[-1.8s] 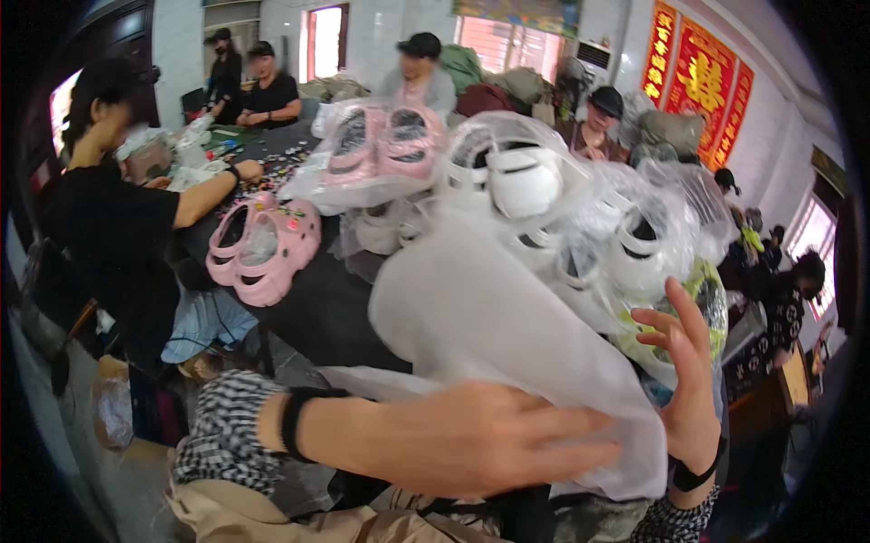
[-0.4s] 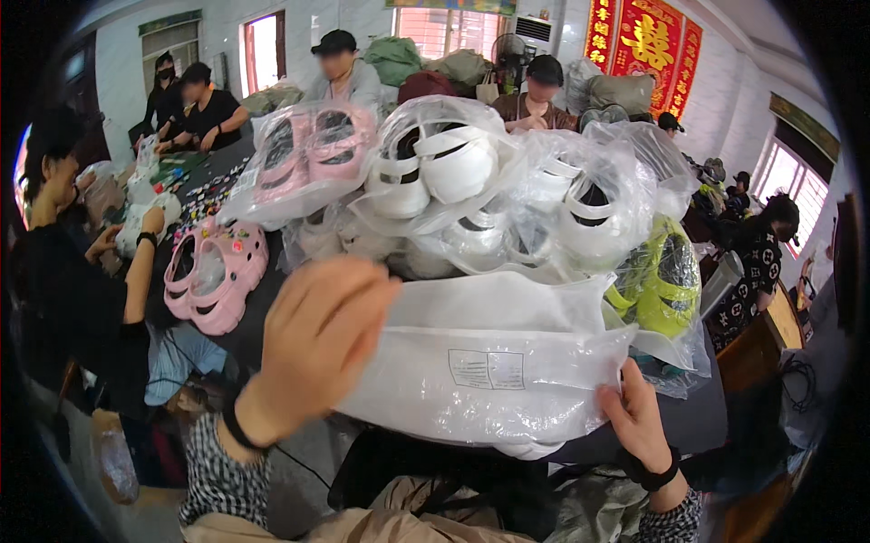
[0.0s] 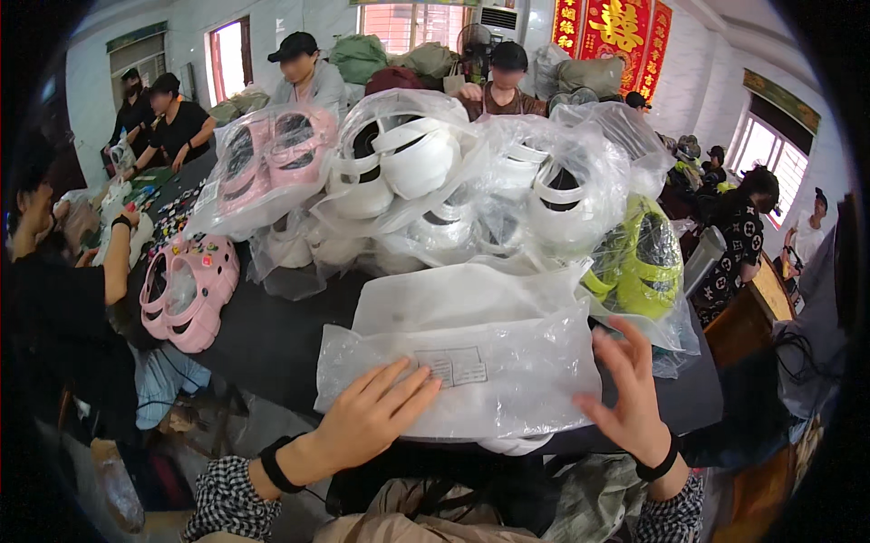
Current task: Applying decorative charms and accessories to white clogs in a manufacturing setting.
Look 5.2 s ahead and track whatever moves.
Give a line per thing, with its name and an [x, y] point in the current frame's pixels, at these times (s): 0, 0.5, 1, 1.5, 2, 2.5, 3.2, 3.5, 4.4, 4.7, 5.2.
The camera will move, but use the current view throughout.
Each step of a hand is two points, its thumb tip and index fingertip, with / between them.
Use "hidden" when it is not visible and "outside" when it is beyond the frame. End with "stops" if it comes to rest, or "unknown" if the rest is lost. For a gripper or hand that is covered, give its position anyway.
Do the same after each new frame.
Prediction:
translucent plastic bag: [459, 356] [468, 382] [471, 373] [487, 341] [559, 299] [608, 362] [505, 386] [502, 394] [519, 393] [537, 388] [455, 392]
white clog with purple charm: [514, 443] [514, 443] [514, 443] [514, 443] [514, 443] [514, 443] [458, 375] [460, 378] [464, 378] [461, 375] [411, 365]
white clog with red-white charm: hidden [480, 309] [480, 309] [480, 309] [480, 309] [480, 309] [480, 309] [480, 309] [480, 309] [480, 309] [478, 339]
yellow and blue charm: hidden hidden hidden hidden [446, 352] [446, 352] [446, 352] [446, 352] [446, 352] [446, 352] [408, 321]
left hand: [399, 414]/[434, 383] [353, 422]/[386, 392] [403, 410]/[442, 374] [422, 405]/[452, 336] [549, 416]/[535, 296] [511, 427]/[537, 373] [529, 468]/[547, 437] [532, 473]/[549, 443] [533, 467]/[556, 441] [538, 459]/[565, 426] [429, 468]/[475, 472]
right hand: [578, 395]/[595, 332] [577, 376]/[570, 366] [558, 358]/[560, 326] [551, 351]/[535, 301] [539, 346]/[528, 302] [618, 377]/[599, 340] [533, 388]/[527, 376] [516, 398]/[506, 376] [542, 400]/[506, 389] [567, 312]/[560, 293] [537, 349]/[523, 313]

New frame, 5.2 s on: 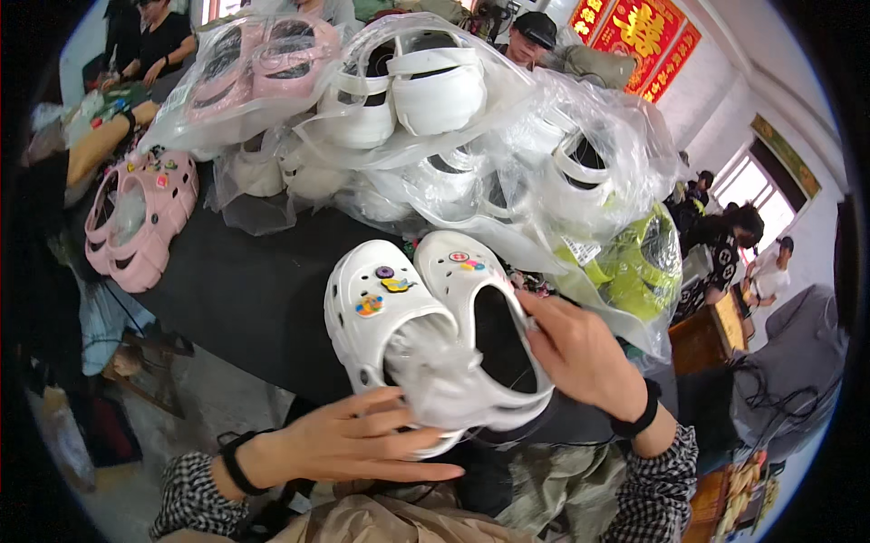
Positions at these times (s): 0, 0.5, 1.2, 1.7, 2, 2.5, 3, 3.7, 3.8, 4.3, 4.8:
translucent plastic bag: [438, 373] [383, 386] [389, 408] [361, 436] [378, 459] [398, 469] hidden hidden hidden hidden hidden
white clog with purple charm: [391, 337] [379, 338] [388, 337] [363, 360] [374, 379] [386, 381] [381, 380] [369, 370] [361, 361] [369, 363] [379, 366]
white clog with red-white charm: [480, 319] [467, 351] [471, 356] [443, 383] [451, 392] [463, 399] [457, 397] [474, 403] stops
yellow and blue charm: [396, 285] [380, 288] [386, 295] [370, 324] [384, 356] [393, 365] [383, 373] hidden hidden hidden [403, 360]
left hand: [401, 456]/[456, 467] [338, 383]/[340, 316] [392, 417]/[363, 320] [364, 437]/[336, 350] [371, 470]/[348, 392] [401, 482]/[395, 421] [436, 488]/[459, 451] [437, 482]/[453, 447] [430, 486]/[444, 453] [428, 485]/[444, 450] [430, 475]/[447, 449]
right hand: [531, 336]/[522, 294] [489, 412]/[506, 345] [478, 441]/[509, 359] [459, 468]/[483, 390] [468, 479]/[495, 399] [478, 483]/[509, 405] [479, 487]/[507, 408] [407, 402]/[371, 365] [392, 416]/[381, 387] [405, 406]/[398, 379] [418, 378]/[418, 357]

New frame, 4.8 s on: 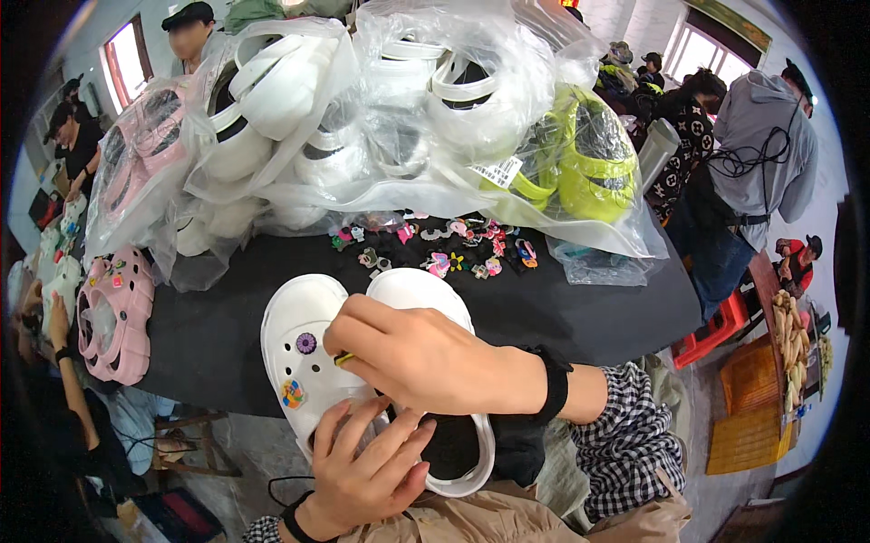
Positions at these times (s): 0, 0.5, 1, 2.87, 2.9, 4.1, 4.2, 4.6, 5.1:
pink charm: hidden hidden hidden [479, 218] [472, 224] [343, 333] [339, 344] [334, 314] [325, 330]
left hand: [418, 462]/[425, 432] [427, 469]/[431, 439] [427, 469]/[434, 440] [422, 466]/[432, 439] [423, 466]/[433, 439] [425, 456]/[425, 414] [405, 473]/[411, 430] [338, 413]/[332, 380] [330, 414]/[323, 379]
right hand: [356, 372]/[343, 353] [493, 232]/[484, 227] [451, 243]/[445, 214] [488, 222]/[478, 211] [486, 224]/[476, 212] [362, 332]/[341, 328] [361, 343]/[342, 336] [363, 315]/[350, 306] [346, 332]/[330, 319]

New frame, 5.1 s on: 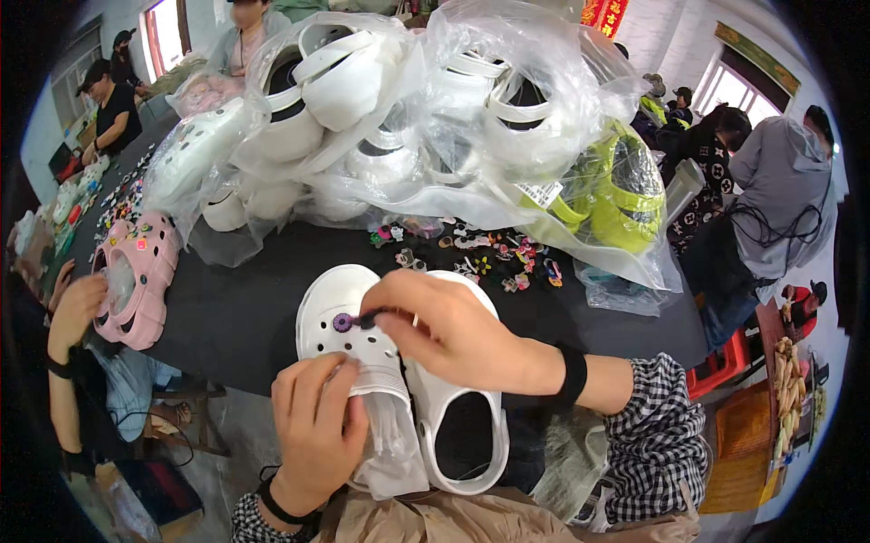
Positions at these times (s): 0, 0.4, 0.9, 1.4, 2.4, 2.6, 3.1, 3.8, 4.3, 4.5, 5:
translucent plastic bag: [387, 445] [383, 435] [394, 446] [397, 447] [400, 449] [398, 452] [402, 455] [397, 450] [394, 447] [395, 448] [401, 450]
pink charm: [366, 319] [352, 346] [362, 333] [352, 343] [355, 342] [352, 341] [361, 353] [352, 343] [357, 350] stops
left hand: [352, 402]/[353, 367] [340, 384]/[340, 348] [353, 395]/[361, 364] [358, 397]/[365, 366] [375, 398]/[373, 372] [377, 399]/[371, 371] [383, 399]/[378, 376] [367, 392]/[362, 354] [360, 394]/[358, 350] [360, 396]/[358, 354] [366, 398]/[359, 361]
right hand: [386, 323]/[373, 309] [382, 351]/[362, 340] [378, 331]/[362, 317] [377, 346]/[368, 334] [374, 340]/[363, 327] [374, 340]/[362, 326] [383, 346]/[372, 337] [377, 339]/[369, 329] [391, 350]/[370, 338] [403, 357]/[374, 346] [421, 355]/[375, 354]

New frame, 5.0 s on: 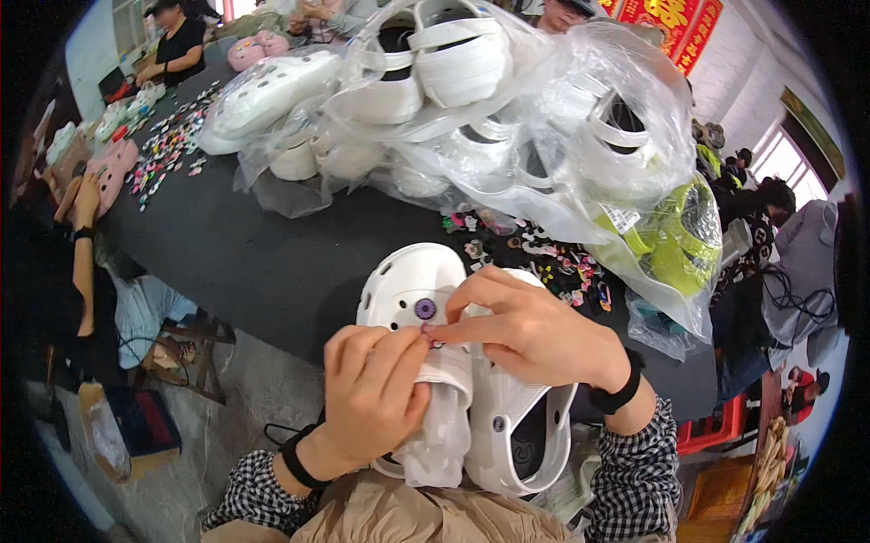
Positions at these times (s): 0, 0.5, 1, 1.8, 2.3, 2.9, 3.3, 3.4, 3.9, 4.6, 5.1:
white clog with purple charm: [419, 353] [414, 346] [407, 344] stops
left hand: [413, 381]/[419, 342] [465, 440]/[479, 378] [479, 461]/[480, 428] unknown
right hand: [482, 348]/[440, 338] [471, 280]/[461, 270] [582, 243]/[566, 239] [522, 231]/[523, 220] [545, 250]/[533, 227] [542, 247]/[535, 225] [542, 233]/[539, 207] [535, 231]/[531, 205] [539, 250]/[532, 232] [547, 260]/[544, 237] [534, 257]/[534, 239]

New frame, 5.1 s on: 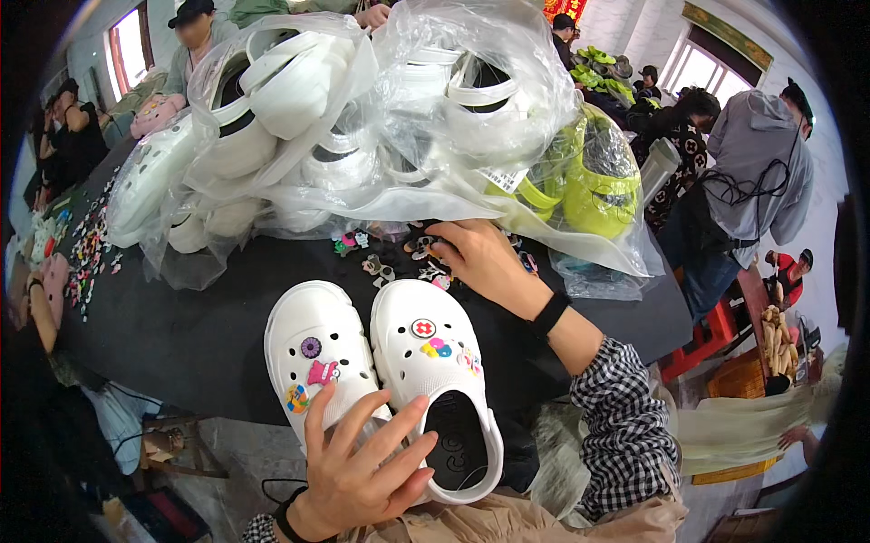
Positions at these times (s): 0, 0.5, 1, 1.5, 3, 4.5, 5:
small orange charm: hidden [437, 251] [442, 285] [448, 324] [406, 331] [404, 326] [413, 332]
right hand: [442, 250]/[436, 233] [440, 261]/[430, 249] [463, 324]/[426, 301] [462, 328]/[451, 317] [418, 327]/[413, 319] [425, 327]/[411, 313] [436, 335]/[418, 327]

